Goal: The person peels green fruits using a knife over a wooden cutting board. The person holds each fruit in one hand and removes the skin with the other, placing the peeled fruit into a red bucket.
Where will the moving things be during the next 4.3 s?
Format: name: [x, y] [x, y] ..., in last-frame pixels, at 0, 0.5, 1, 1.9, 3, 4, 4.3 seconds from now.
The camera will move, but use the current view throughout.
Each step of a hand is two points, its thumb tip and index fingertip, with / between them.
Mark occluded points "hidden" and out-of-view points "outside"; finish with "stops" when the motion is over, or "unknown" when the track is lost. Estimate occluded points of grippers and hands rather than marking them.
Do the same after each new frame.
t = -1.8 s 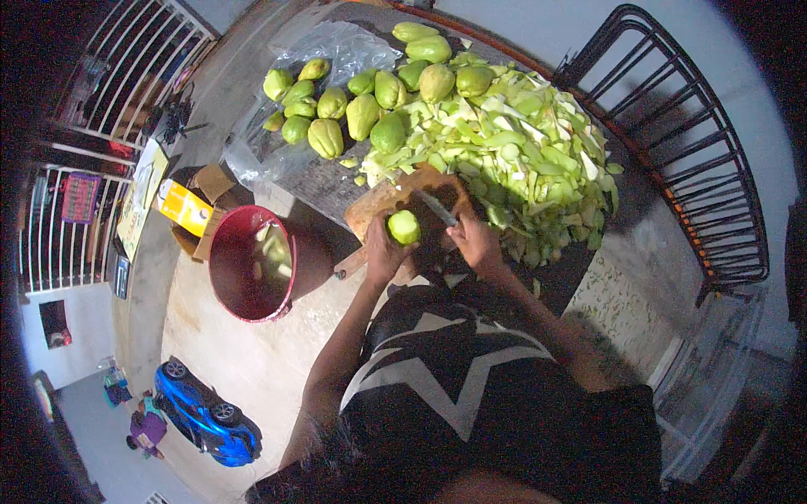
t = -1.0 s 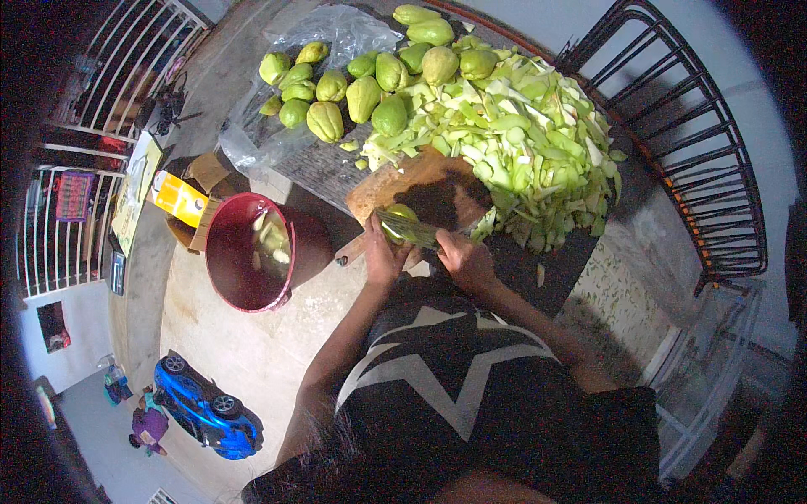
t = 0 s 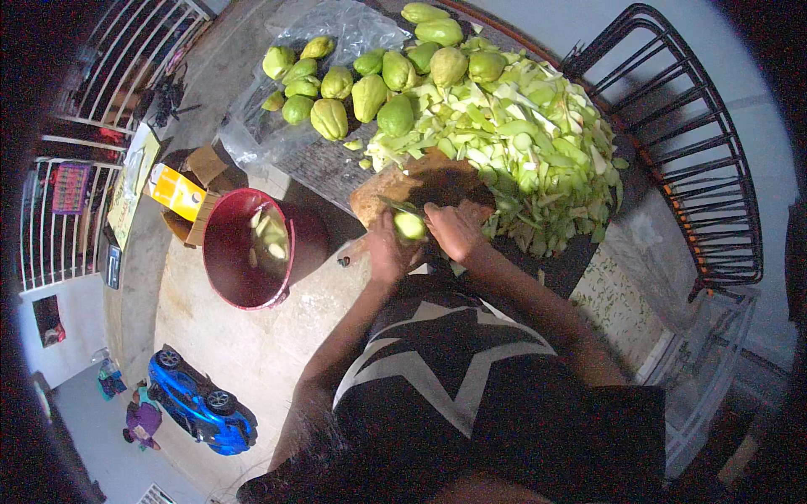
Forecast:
green chayote fruit: [409, 224] [385, 233] [395, 235] [401, 232] [402, 240] [400, 235] [401, 233]
kitchen knife: [406, 209] [394, 219] [399, 239] [397, 235] [406, 222] [407, 251] [394, 231]
left hand: [427, 237]/[396, 207] [406, 240]/[371, 223] [410, 249]/[386, 227] [415, 250]/[389, 222] [415, 253]/[383, 220] [403, 241]/[390, 219] [416, 250]/[388, 221]
right hand: [432, 224]/[437, 217] [421, 238]/[426, 231] [428, 262]/[433, 252] [422, 256]/[425, 245] [428, 245]/[436, 239] [431, 274]/[438, 266] [420, 252]/[425, 244]

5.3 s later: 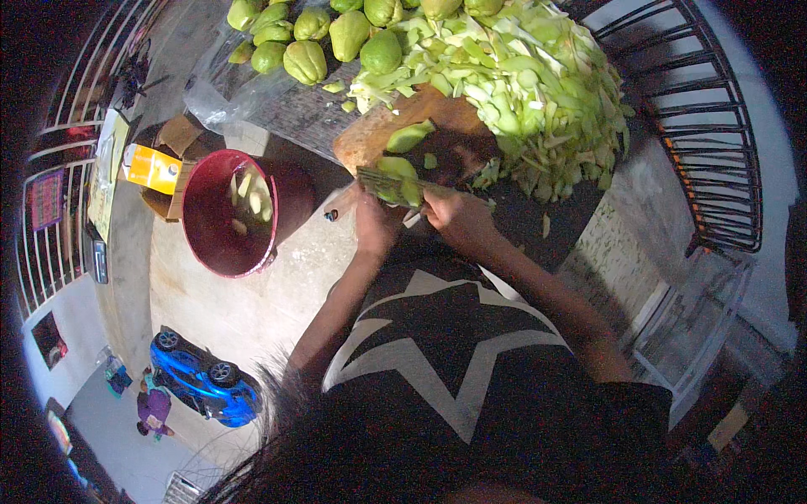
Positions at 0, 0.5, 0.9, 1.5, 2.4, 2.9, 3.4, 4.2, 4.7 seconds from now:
kitchen knife: [393, 188] [405, 191] [397, 190] [412, 163] [392, 187] [408, 159] [404, 184] [411, 159] [389, 162]
left hand: [417, 203]/[380, 164] [410, 200]/[371, 164] [410, 202]/[383, 165] [404, 198]/[366, 162] [390, 188]/[367, 163] [398, 199]/[363, 168] [397, 203]/[365, 168] [399, 205]/[365, 172] [402, 198]/[368, 170]
right hand: [426, 207]/[431, 200] [437, 213]/[445, 208] [430, 214]/[432, 202] [426, 188]/[438, 185] [425, 215]/[431, 201] [427, 182]/[434, 177] [437, 211]/[441, 203] [428, 185]/[440, 181] [414, 186]/[422, 180]

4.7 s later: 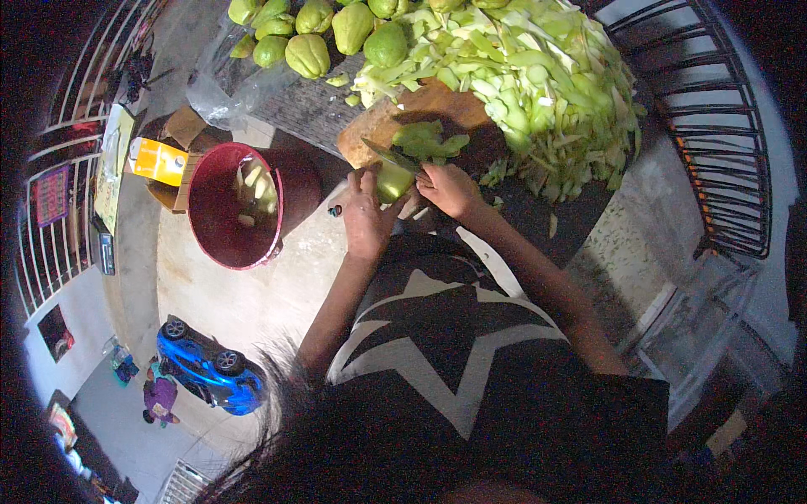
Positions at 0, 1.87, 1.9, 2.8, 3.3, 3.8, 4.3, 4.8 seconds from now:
kitchen knife: [393, 157] [404, 165] [402, 168] [394, 152] [394, 154] [395, 194] [384, 188] [379, 151]
left hand: [406, 195]/[372, 166] [402, 193]/[367, 161] [403, 194]/[369, 163] [400, 199]/[371, 161] [397, 192]/[362, 161] [388, 193]/[381, 171] [386, 191]/[382, 173] [396, 192]/[376, 167]
right hand: [418, 183]/[427, 177] [436, 191]/[443, 184] [437, 195]/[444, 188] [416, 176]/[419, 162] [425, 181]/[434, 173] [430, 222]/[432, 204] [420, 209]/[422, 199] [405, 181]/[412, 171]

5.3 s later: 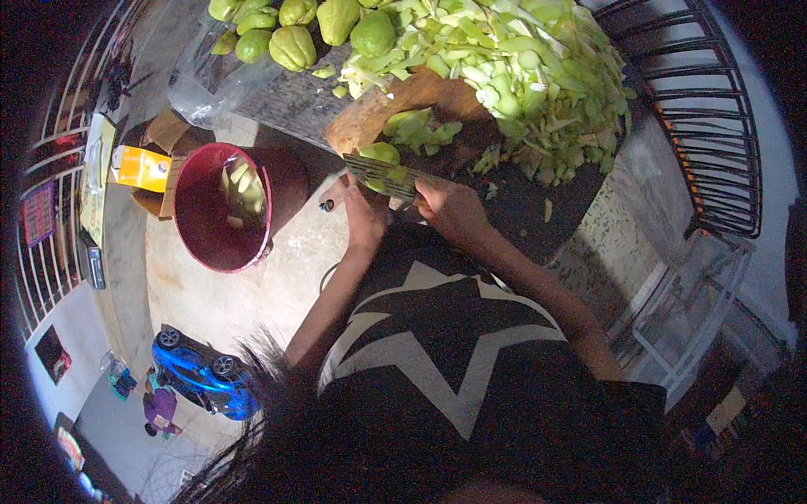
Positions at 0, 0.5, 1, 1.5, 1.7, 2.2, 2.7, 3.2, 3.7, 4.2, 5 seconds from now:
kitchen knife: [383, 176] [378, 153] [377, 141] [391, 154] [401, 143] [395, 160] [396, 178] [391, 169] [401, 144] [402, 179] [395, 154]
left hand: [390, 185]/[368, 158] [391, 183]/[355, 156] [392, 183]/[354, 160] [397, 190]/[363, 149] [396, 189]/[357, 150] [382, 172]/[351, 153] [374, 172]/[350, 150] [384, 174]/[357, 152] [390, 175]/[358, 156] [395, 184]/[360, 159] [400, 180]/[361, 158]
right hand: [418, 202]/[424, 190] [406, 183]/[411, 173] [400, 163]/[408, 156] [412, 178]/[420, 171] [424, 164]/[431, 157] [423, 193]/[433, 184] [426, 208]/[428, 194] [418, 199]/[424, 185] [422, 175]/[432, 171] [436, 207]/[439, 194] [422, 181]/[428, 177]

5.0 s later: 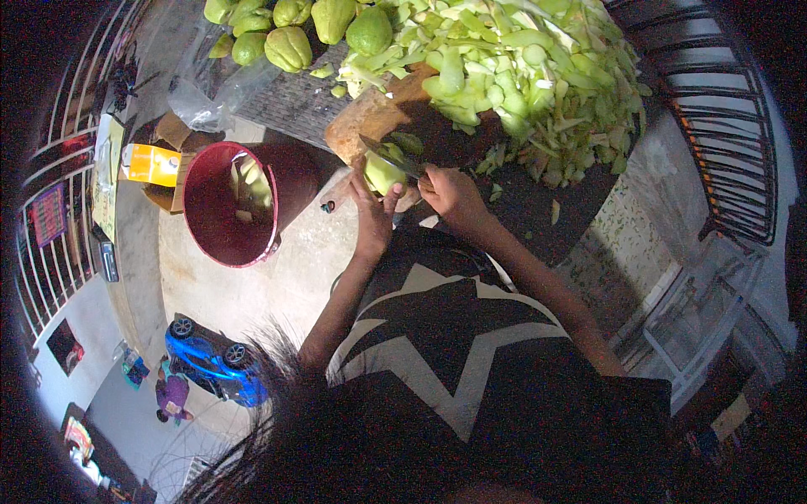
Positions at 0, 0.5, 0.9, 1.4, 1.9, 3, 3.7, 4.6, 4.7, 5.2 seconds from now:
kitchen knife: [393, 156] [399, 145] [398, 140] [391, 137] [398, 174] [381, 133] [401, 170] [391, 135] [393, 139] [388, 158]
right hand: [420, 185]/[427, 180] [420, 177]/[438, 172] [423, 173]/[435, 172] [416, 168]/[425, 161] [435, 198]/[438, 179] [417, 154]/[420, 146] [444, 186]/[446, 173] [423, 166]/[425, 153] [426, 169]/[428, 156] [422, 185]/[423, 172]

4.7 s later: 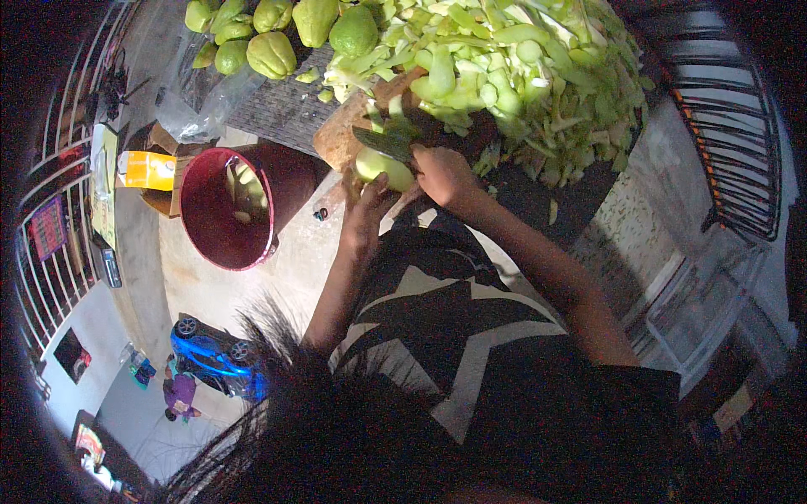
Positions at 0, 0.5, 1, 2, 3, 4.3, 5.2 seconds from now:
green chayote fruit: [383, 168] [368, 177] [364, 177] [357, 183] [374, 151] [375, 151] [377, 157]
kitchen knife: [383, 144] [378, 165] [379, 186] [371, 148] [394, 183] [395, 183] [369, 127]
left hand: [388, 181]/[360, 161] [380, 186]/[352, 162] [360, 192]/[346, 169] [344, 189]/[358, 169] [350, 138]/[386, 136] [349, 140]/[384, 137] [351, 141]/[379, 141]
right hand: [418, 173]/[419, 160] [413, 192]/[414, 178] [419, 207]/[420, 193] [398, 172]/[408, 164] [434, 203]/[437, 191] [436, 200]/[439, 191] [403, 146]/[410, 137]

